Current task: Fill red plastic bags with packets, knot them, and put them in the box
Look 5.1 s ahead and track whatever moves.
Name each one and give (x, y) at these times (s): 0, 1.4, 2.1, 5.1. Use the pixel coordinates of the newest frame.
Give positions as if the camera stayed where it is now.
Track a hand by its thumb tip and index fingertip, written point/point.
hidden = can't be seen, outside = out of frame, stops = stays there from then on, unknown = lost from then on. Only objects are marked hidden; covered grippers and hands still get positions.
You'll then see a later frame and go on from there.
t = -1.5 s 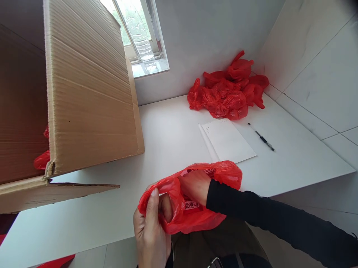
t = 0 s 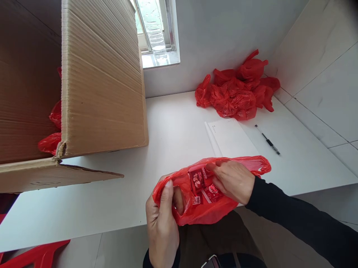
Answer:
red plastic bag with packets: (202, 192) (207, 198) (209, 197) (165, 162)
left hand: (171, 182)/(172, 211) (177, 191)/(180, 213) (179, 189)/(182, 214) (153, 136)/(175, 149)
right hand: (216, 174)/(211, 170) (217, 173)/(213, 177) (220, 180)/(220, 184) (187, 152)/(188, 158)

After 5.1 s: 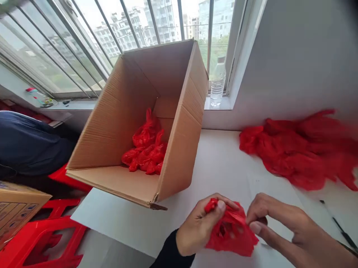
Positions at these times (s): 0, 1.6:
red plastic bag with packets: (230, 229) (221, 228)
left hand: (227, 205)/(239, 218) (217, 236)/(221, 215)
right hand: (253, 229)/(251, 234) (229, 231)/(223, 219)

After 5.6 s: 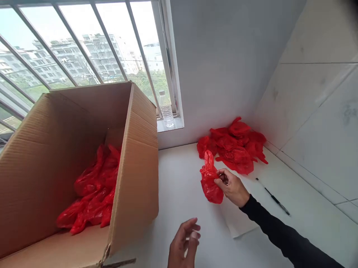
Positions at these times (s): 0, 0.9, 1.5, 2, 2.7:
red plastic bag with packets: (211, 182) (204, 240) (201, 239) (207, 240) (207, 238)
right hand: (215, 178)/(216, 177) (216, 215)/(217, 219) (219, 216)/(217, 212) (222, 215)/(221, 216) (224, 215)/(224, 221)

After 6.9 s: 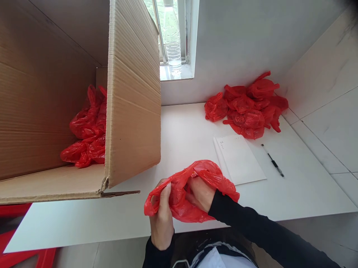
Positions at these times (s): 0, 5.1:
red plastic bag with packets: (191, 192) (193, 222)
left hand: (170, 184)/(174, 182) (204, 220)/(206, 214)

